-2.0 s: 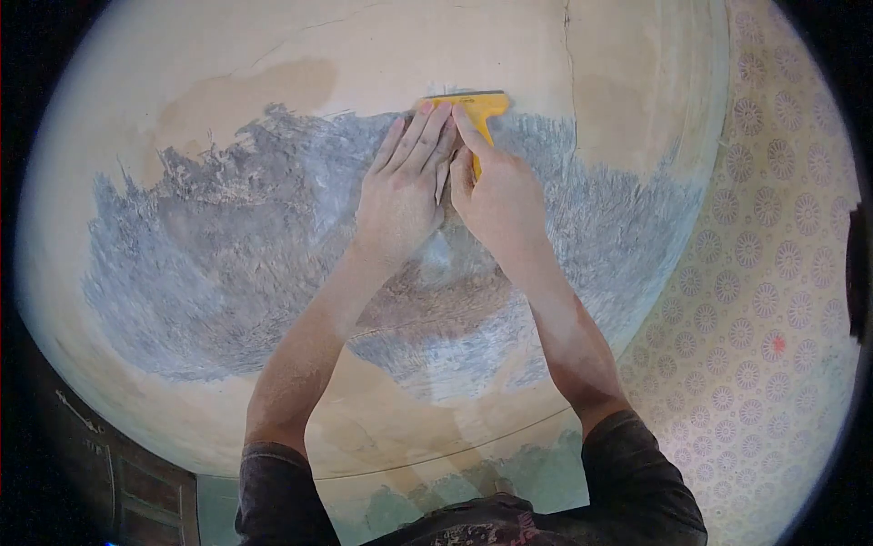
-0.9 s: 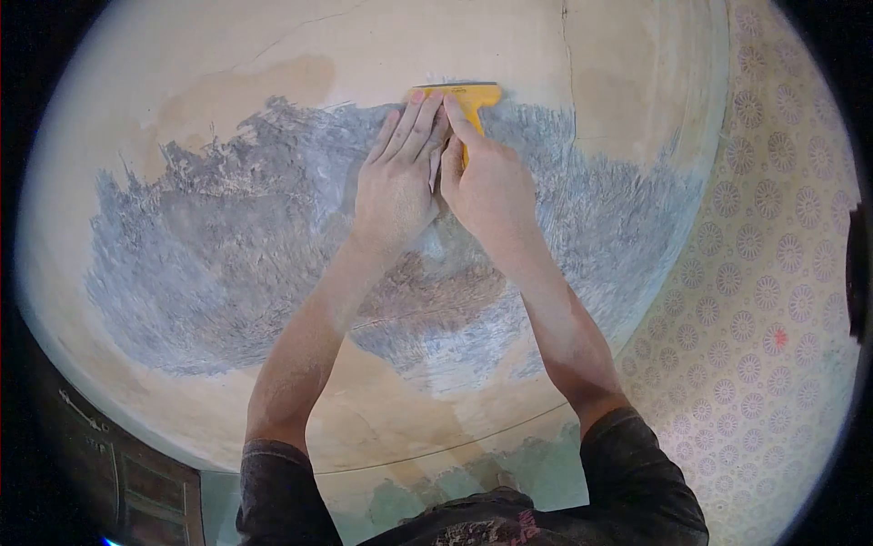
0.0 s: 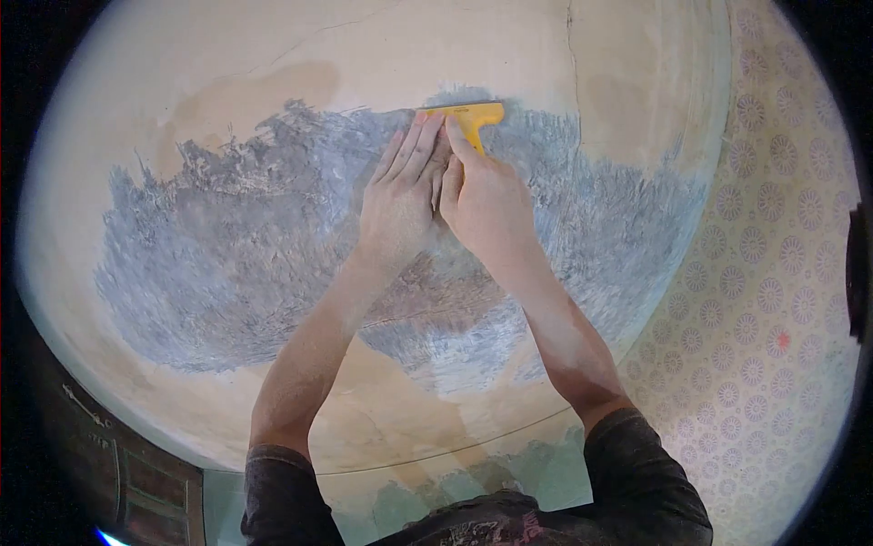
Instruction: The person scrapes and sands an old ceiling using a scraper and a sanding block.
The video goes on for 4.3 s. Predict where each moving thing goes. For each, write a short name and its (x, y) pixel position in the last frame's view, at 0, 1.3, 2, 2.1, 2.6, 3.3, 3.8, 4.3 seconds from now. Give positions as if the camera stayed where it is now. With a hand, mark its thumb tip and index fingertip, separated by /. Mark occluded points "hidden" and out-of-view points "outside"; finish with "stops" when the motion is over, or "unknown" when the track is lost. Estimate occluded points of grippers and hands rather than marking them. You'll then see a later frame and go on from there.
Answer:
left hand: (441, 172)/(443, 126) (444, 168)/(445, 123) (453, 173)/(455, 127) (452, 174)/(451, 129) (451, 180)/(453, 137) (458, 172)/(453, 124) (443, 168)/(443, 121) (441, 170)/(439, 121)
right hand: (455, 159)/(452, 120) (452, 157)/(449, 119) (457, 163)/(457, 123) (457, 163)/(457, 121) (463, 175)/(459, 130) (471, 162)/(468, 121) (455, 159)/(452, 118) (449, 157)/(451, 120)

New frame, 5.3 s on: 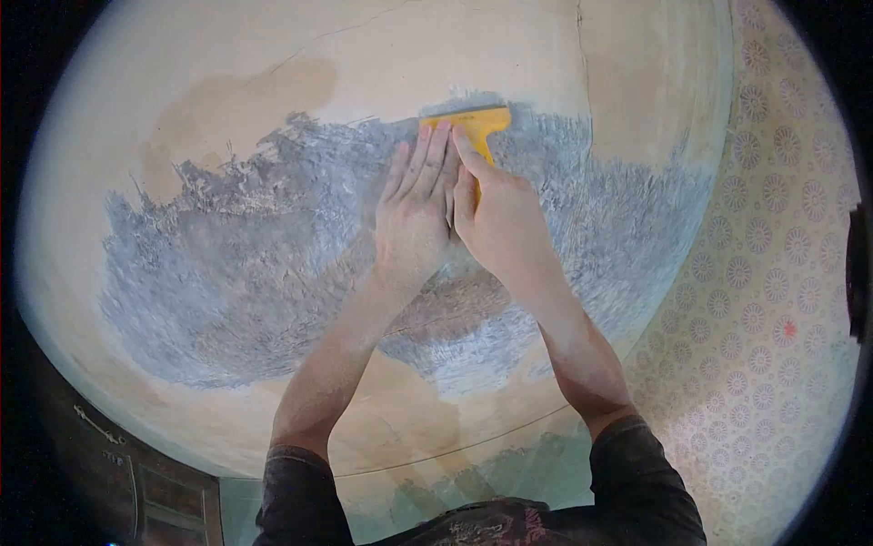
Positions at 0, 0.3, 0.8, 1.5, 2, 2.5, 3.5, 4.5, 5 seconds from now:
yellow scraper: (477, 134) (476, 135) (466, 115) (469, 130) (472, 130) (477, 132) (463, 131) (449, 128) (440, 127)
folded sandpaper: (450, 201) (450, 200) (440, 180) (442, 193) (446, 196) (452, 198) (436, 197) (421, 190) (411, 190)
left hand: (454, 182)/(455, 132) (452, 182)/(454, 131) (454, 174)/(450, 127) (451, 183)/(449, 134) (451, 184)/(449, 134) (456, 186)/(456, 136) (445, 185)/(442, 137) (435, 189)/(428, 137) (423, 188)/(421, 141)
right hand: (463, 178)/(460, 139) (461, 171)/(457, 132) (450, 161)/(451, 120) (452, 165)/(452, 127) (456, 167)/(452, 132) (463, 168)/(458, 129) (448, 175)/(446, 134) (431, 173)/(433, 130) (423, 174)/(424, 133)

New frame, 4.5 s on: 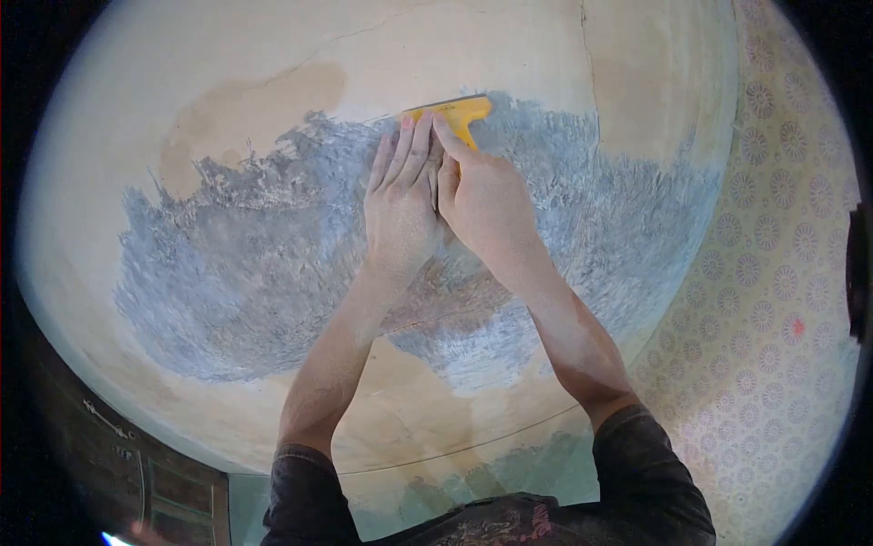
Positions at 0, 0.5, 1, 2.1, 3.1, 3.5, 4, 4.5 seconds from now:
yellow scraper: (460, 126) (451, 125) (445, 123) (457, 125) (489, 127) (497, 122) (506, 116) (525, 111)
folded sandpaper: (434, 184) (424, 185) (416, 183) (430, 185) (462, 180) (471, 178) (481, 171) (496, 157)
left hand: (447, 184)/(441, 134) (436, 183)/(433, 138) (430, 182)/(426, 134) (444, 183)/(441, 134) (473, 177)/(471, 134) (479, 173)/(481, 127) (489, 168)/(492, 124) (495, 158)/(505, 114)
right hand: (443, 168)/(445, 128) (436, 169)/(436, 130) (432, 166)/(430, 125) (447, 166)/(440, 130) (476, 163)/(474, 127) (486, 158)/(480, 123) (496, 154)/(492, 118) (515, 143)/(509, 107)

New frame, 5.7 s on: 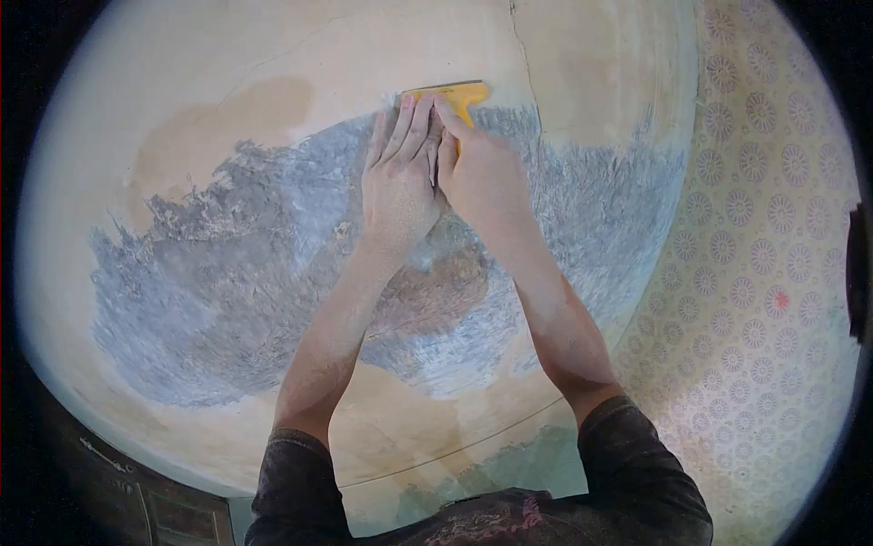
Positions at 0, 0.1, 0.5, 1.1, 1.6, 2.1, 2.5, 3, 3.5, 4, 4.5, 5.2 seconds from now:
yellow scraper: (460, 106) (461, 120) (469, 112) (523, 375) (521, 442) (494, 456) (457, 453) (480, 448) (522, 431) (536, 430) (529, 429) (527, 431)
folded sandpaper: (432, 162) (436, 177) (445, 161) (473, 388) (471, 481) (445, 469) (392, 455) (282, 118) (333, 137) (510, 151) (468, 141) (389, 137)
left hand: (439, 164)/(440, 115) (439, 169)/(439, 120) (446, 166)/(448, 120) (481, 389)/(484, 374) (475, 483)/(476, 477) (455, 467)/(453, 464) (399, 448)/(391, 446) (291, 139)/(282, 125) (354, 148)/(362, 128) (503, 176)/(515, 158) (460, 139)/(457, 139) (369, 137)/(349, 123)
right hand: (446, 143)/(443, 109) (446, 147)/(443, 114) (460, 139)/(454, 108) (523, 388)/(533, 361) (524, 452)/(528, 443) (498, 466)/(501, 452) (465, 466)/(469, 452) (485, 462)/(488, 448) (526, 445)/(531, 432) (538, 442)/(543, 431) (534, 441)/(536, 430) (532, 445)/(533, 434)

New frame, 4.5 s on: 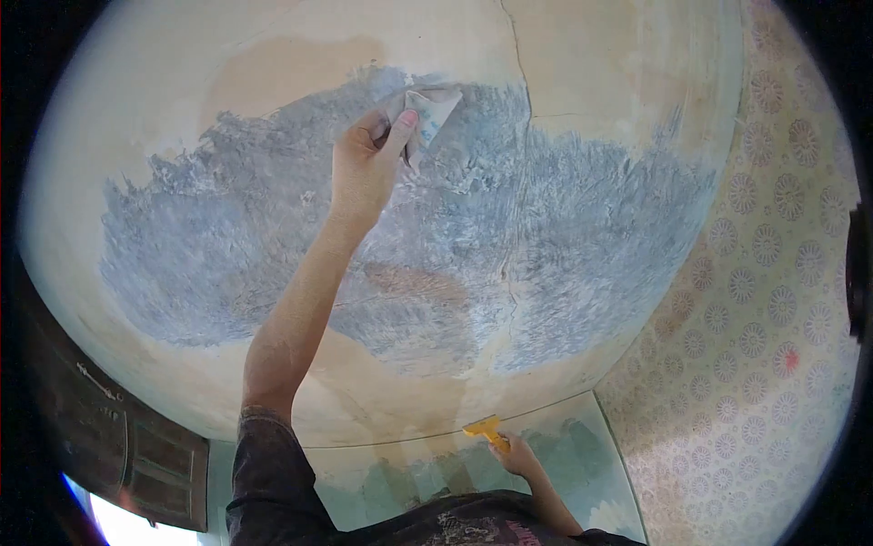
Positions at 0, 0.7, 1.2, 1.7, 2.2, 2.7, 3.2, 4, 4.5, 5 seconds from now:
yellow scraper: (488, 433) (486, 434) (498, 444) (515, 437) (504, 440) (485, 449) (456, 457) (297, 135) (296, 131) (297, 123)
folded sandpaper: (427, 117) (345, 111) (392, 80) (464, 60) (266, 90) (347, 331) (151, 220) hidden hidden hidden
left hand: (413, 115)/(418, 115) (319, 111)/(309, 98) (404, 146)/(422, 124) (456, 103)/(479, 85) (291, 113)/(290, 89) (351, 350)/(357, 332) (162, 245)/(166, 231) (265, 192)/(256, 155) (280, 191)/(273, 140) (280, 185)/(276, 135)
right hand: (489, 446)/(496, 435) (487, 450)/(493, 439) (498, 453)/(507, 443) (513, 450)/(524, 440) (503, 454)/(513, 445) (486, 462)/(495, 449) (459, 470)/(466, 460) (303, 183)/(295, 132) (292, 178)/(288, 132) (292, 172)/(288, 130)

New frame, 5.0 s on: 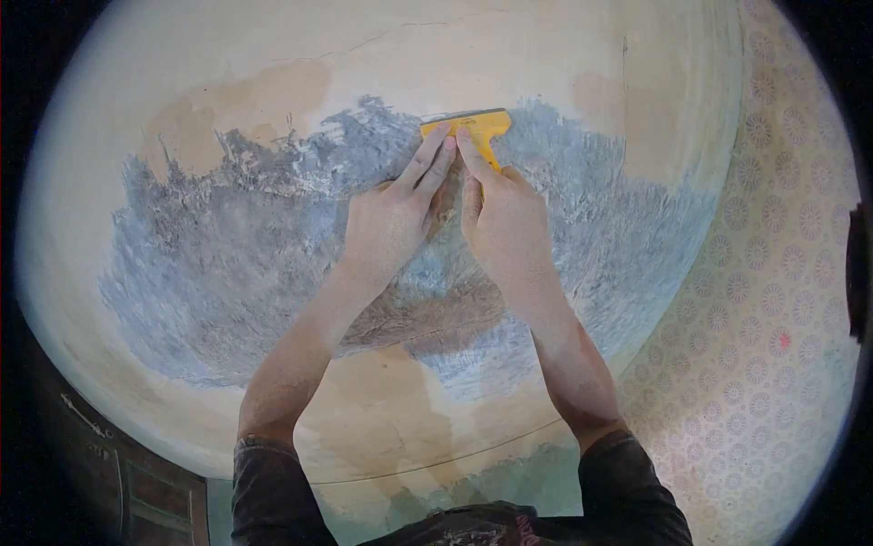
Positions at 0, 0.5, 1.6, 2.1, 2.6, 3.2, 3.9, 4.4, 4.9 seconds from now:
left hand: (427, 198)/(447, 143) (433, 199)/(450, 146) (432, 198)/(451, 147) (434, 200)/(451, 145) (436, 199)/(451, 146) (431, 195)/(450, 144) (440, 187)/(459, 134) (446, 192)/(463, 140) (433, 186)/(447, 134)
right hand: (468, 187)/(467, 141) (465, 189)/(466, 140) (467, 190)/(468, 143) (467, 188)/(467, 141) (462, 188)/(466, 140) (464, 184)/(464, 139) (465, 172)/(469, 125) (471, 177)/(470, 136) (455, 169)/(455, 127)

